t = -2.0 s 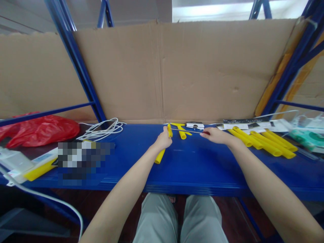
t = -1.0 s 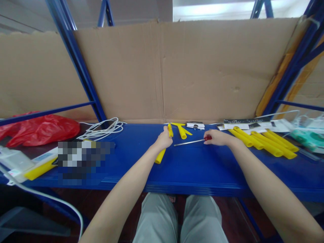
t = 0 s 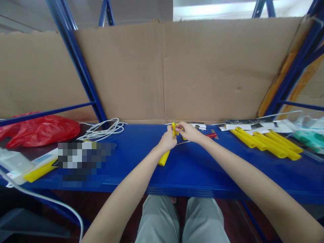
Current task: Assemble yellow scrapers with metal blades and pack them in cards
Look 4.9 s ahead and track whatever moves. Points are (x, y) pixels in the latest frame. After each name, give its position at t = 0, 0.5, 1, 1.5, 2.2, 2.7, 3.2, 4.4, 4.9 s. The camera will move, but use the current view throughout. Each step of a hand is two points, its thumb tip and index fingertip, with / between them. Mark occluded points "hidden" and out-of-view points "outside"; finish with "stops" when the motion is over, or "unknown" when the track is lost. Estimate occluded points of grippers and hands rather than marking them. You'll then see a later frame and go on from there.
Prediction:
left hand: (174, 137)/(174, 129) (180, 137)/(178, 130) (183, 137)/(180, 132) (182, 138)/(180, 131) (186, 139)/(183, 133) (186, 139)/(183, 134) (186, 138)/(184, 132) (172, 134)/(168, 129) (172, 135)/(168, 129)
right hand: (177, 129)/(176, 129) (180, 128)/(181, 129) (182, 131)/(182, 132) (184, 131)/(185, 132) (185, 131)/(185, 132) (184, 131)/(185, 131) (182, 130)/(188, 129) (205, 143)/(205, 142) (206, 141)/(208, 141)

